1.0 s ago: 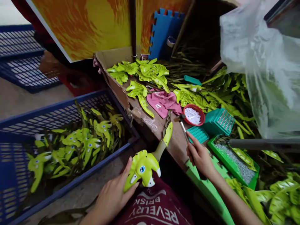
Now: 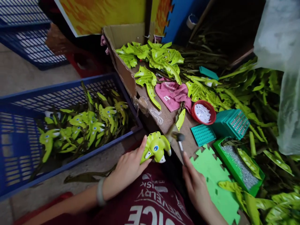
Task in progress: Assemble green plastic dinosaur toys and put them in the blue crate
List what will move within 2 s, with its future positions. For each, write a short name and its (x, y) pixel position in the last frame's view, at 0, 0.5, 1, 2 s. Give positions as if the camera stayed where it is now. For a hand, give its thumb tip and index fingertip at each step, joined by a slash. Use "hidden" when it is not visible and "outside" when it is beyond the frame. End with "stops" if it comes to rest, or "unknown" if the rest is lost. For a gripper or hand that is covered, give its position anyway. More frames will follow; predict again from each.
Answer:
assembled green dinosaur toy: (157, 147) (156, 144) (145, 144) (168, 125)
small hammer with black handle: (182, 153) (195, 153) (200, 165) (200, 165)
left hand: (147, 158)/(145, 137) (147, 157)/(144, 137) (132, 157)/(130, 145) (163, 133)/(159, 144)
right hand: (187, 171)/(185, 153) (191, 171)/(193, 154) (210, 124)/(208, 125) (209, 128)/(202, 120)

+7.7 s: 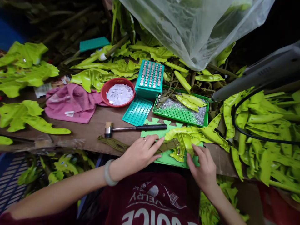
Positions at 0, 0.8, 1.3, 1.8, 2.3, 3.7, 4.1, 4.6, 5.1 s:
hollow green dinosaur half shell: (185, 140) (178, 135) (175, 137) (170, 144) (173, 150) (173, 150) (176, 139) (174, 140) (173, 136)
dark olive plastic bow limb: (123, 146) (122, 144) (121, 141) (117, 140) (110, 148) (132, 144) (130, 144) (129, 143) (129, 141)
left hand: (160, 155)/(163, 139) (153, 153)/(158, 139) (154, 154)/(159, 137) (154, 154)/(161, 136) (150, 160)/(156, 144) (165, 162)/(168, 158) (168, 162)/(170, 160) (163, 157)/(166, 155) (158, 160)/(166, 153)
right hand: (191, 154)/(192, 145) (178, 153)/(170, 141) (177, 153)/(169, 143) (174, 150)/(169, 143) (124, 127)/(126, 126) (165, 164)/(164, 162) (174, 157)/(169, 153) (172, 156)/(168, 156) (170, 150)/(170, 154)

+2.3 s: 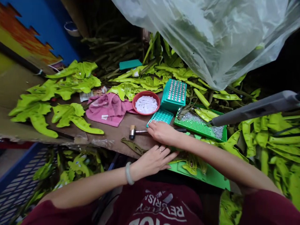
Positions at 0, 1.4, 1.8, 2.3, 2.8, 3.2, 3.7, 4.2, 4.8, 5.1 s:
hollow green dinosaur half shell: (193, 162) (193, 162) (198, 148) (198, 149) (195, 146) (195, 146) (194, 150) (196, 147) stops
dark olive plastic bow limb: (138, 149) (158, 148) (158, 148) (157, 147) (154, 145) stops
left hand: (171, 167)/(177, 151) (190, 169)/(191, 166) (192, 169)/(194, 168) (187, 164)/(190, 162) (180, 167)/(188, 161) (180, 167)/(188, 162) (182, 164)/(187, 160) stops
right hand: (149, 132)/(150, 132) (188, 172)/(188, 170) (197, 166)/(192, 161) (196, 164)/(192, 164) (192, 159)/(192, 163) (192, 160)/(193, 164) (198, 164)/(196, 159) (192, 161)/(192, 163) (192, 161)/(192, 161) (194, 163)/(194, 162)

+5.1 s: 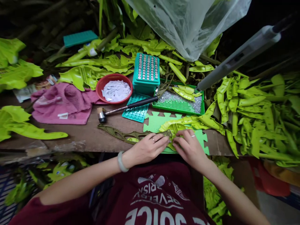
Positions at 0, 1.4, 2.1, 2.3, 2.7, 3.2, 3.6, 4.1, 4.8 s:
dark olive plastic bow limb: (131, 135) (135, 139) (133, 139) (135, 137) (158, 141) (136, 138) (133, 139) (137, 139) (117, 158)
left hand: (162, 147)/(169, 142) (170, 153)/(176, 145) (169, 152)/(174, 146) (166, 152)/(173, 147) (167, 151)/(184, 147) (165, 153)/(170, 149) (175, 160)/(178, 146) (180, 146)/(180, 143) (64, 98)/(100, 94)
right hand: (176, 143)/(175, 141) (181, 149)/(179, 150) (178, 148)/(177, 151) (178, 146)/(175, 148) (178, 145)/(175, 149) (186, 155)/(182, 155) (194, 135)/(188, 134) (131, 36)/(137, 31) (102, 114)/(85, 93)

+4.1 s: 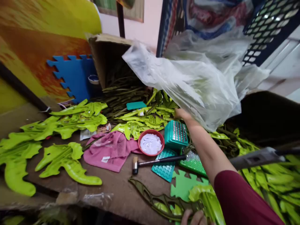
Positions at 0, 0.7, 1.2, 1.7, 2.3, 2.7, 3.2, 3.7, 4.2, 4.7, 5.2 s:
dark olive plastic bow limb: (162, 202) outside (155, 208) (153, 200) (148, 196) (148, 199) (148, 201) (145, 199) (145, 199) (147, 201) (148, 204)
green dinosaur half shell with blue eye: hidden (166, 161) (195, 207) (192, 204) (192, 206) (192, 209) (195, 211) (191, 208) (190, 208) (189, 210) (203, 206)
left hand: outside/(213, 224) (156, 160)/(162, 154) (142, 214)/(156, 192) (142, 207)/(155, 192) (158, 194)/(164, 207) (157, 194)/(159, 213) (165, 199)/outside (157, 195)/(163, 215) (154, 194)/(162, 215) (160, 206)/outside (179, 219)/(190, 208)
right hand: (171, 110)/(173, 108) (169, 174)/(162, 156) (201, 218)/(186, 214) (193, 213)/(179, 206) (197, 213)/(186, 207) (198, 217)/(186, 211) (200, 217)/(191, 215) (197, 218)/(183, 211) (196, 216)/(182, 210) (195, 218)/(180, 210) (209, 198)/(201, 196)

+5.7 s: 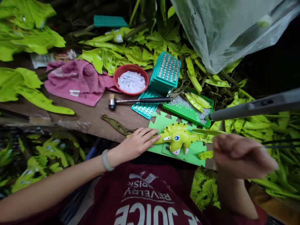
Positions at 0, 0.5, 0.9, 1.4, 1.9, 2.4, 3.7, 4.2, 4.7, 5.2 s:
dark olive plastic bow limb: (120, 127) (137, 121) (137, 121) (137, 121) (137, 121) (137, 121) (137, 121) (137, 121) hidden hidden
grey electric screwdriver: (255, 108) (255, 108) (278, 70) (235, 82) (241, 82) outside outside hidden hidden hidden
left hand: (149, 144)/(160, 137) (190, 120)/(188, 118) (192, 124)/(194, 120) (176, 147)/(182, 136) (189, 110)/(192, 109) (200, 110)/(201, 109) (229, 102)/(225, 102) (221, 104)/(219, 105) (235, 97)/(234, 97) (242, 98)/(234, 101)
right hand: (237, 142)/(225, 155) (236, 125)/(245, 126) (232, 90)/(240, 83) (208, 96)/(214, 94) (213, 96)/(220, 93) (278, 114)/(293, 100) outside outside outside outside

